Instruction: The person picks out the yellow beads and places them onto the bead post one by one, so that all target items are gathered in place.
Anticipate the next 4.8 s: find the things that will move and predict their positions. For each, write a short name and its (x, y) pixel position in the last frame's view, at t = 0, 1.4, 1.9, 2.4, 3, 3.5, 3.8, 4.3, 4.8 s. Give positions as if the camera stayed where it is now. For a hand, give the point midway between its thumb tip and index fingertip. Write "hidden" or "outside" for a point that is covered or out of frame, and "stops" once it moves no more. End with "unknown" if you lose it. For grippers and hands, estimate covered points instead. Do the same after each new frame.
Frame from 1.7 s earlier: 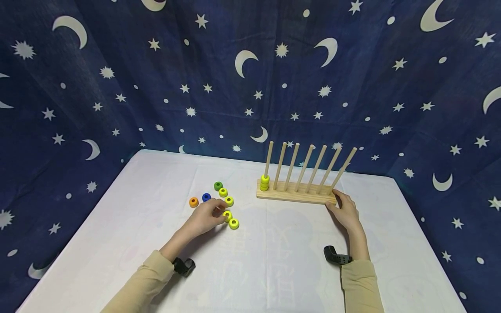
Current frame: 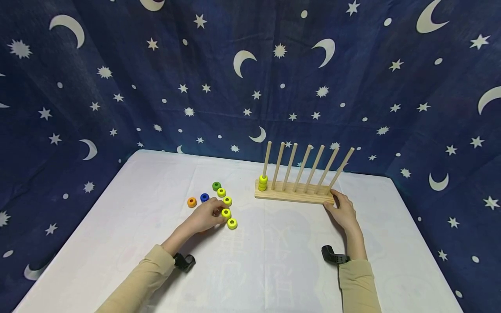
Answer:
yellow bead: (226, 213) (225, 193) (230, 183) (235, 172) (243, 161) (251, 151) (257, 147) (263, 140) (269, 138)
left hand: (228, 216) (228, 195) (231, 184) (238, 173) (246, 163) (254, 153) (259, 148) (266, 141) (273, 139)

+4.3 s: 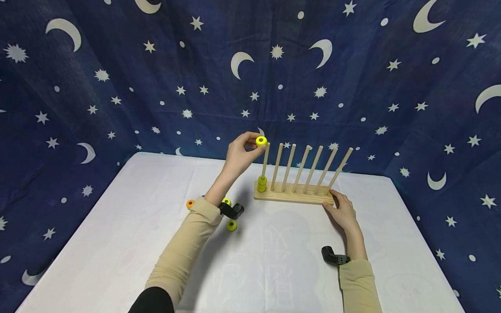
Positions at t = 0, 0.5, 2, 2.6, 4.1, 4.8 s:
yellow bead: (261, 141) (268, 139) (268, 145) (263, 176) stops
left hand: (265, 142) (271, 140) (270, 143) (267, 146) (243, 191) (240, 213)

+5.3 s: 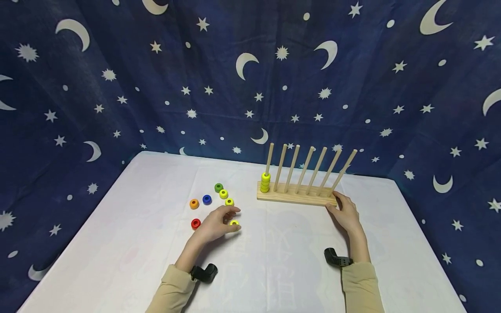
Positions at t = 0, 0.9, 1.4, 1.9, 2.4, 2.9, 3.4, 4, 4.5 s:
yellow bead: (235, 223) (234, 225) (236, 224) (235, 218) (235, 213) (236, 209) (238, 202) (246, 190) (251, 179)
left hand: (241, 220) (237, 227) (238, 227) (238, 221) (238, 216) (238, 211) (241, 204) (249, 192) (253, 180)

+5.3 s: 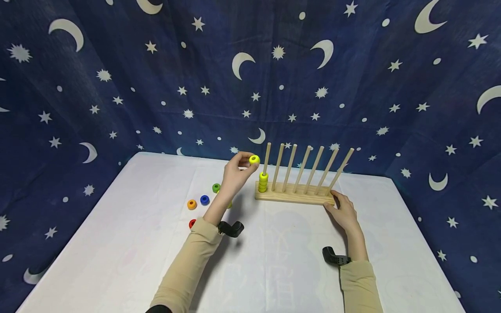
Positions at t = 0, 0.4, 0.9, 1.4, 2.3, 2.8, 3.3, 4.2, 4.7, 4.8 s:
yellow bead: (254, 160) (258, 149) (263, 140) (268, 139) (271, 151) (264, 172) stops
left hand: (257, 160) (261, 149) (266, 140) (271, 139) (271, 142) (267, 144) (255, 153) (234, 176) (228, 188) (227, 189)

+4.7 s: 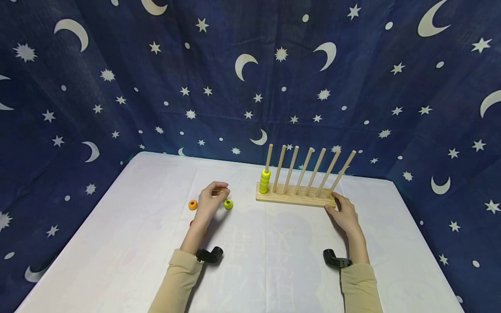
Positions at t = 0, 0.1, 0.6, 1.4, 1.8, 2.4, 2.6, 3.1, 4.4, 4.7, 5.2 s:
yellow bead: (229, 204) (229, 204) (229, 204) (228, 203) (228, 203) (229, 204) (229, 202) (229, 198) (234, 189) (238, 184) (245, 176)
left hand: (229, 188) (228, 189) (229, 197) (230, 204) (230, 205) (231, 205) (231, 204) (232, 199) (237, 190) (242, 185) (248, 176)

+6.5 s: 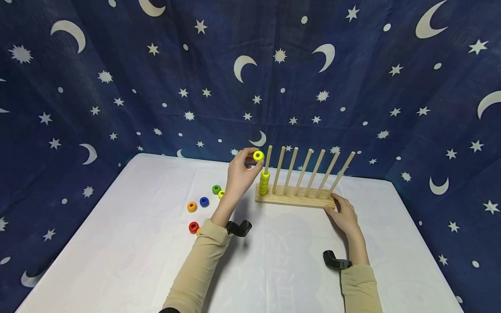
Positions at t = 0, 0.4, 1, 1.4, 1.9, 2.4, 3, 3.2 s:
yellow bead: (258, 156) (261, 150) (268, 144) (269, 142) (271, 145) (270, 148) (266, 170) (266, 170)
left hand: (262, 157) (265, 151) (271, 144) (274, 143) (275, 146) (274, 147) (271, 149) (268, 150)

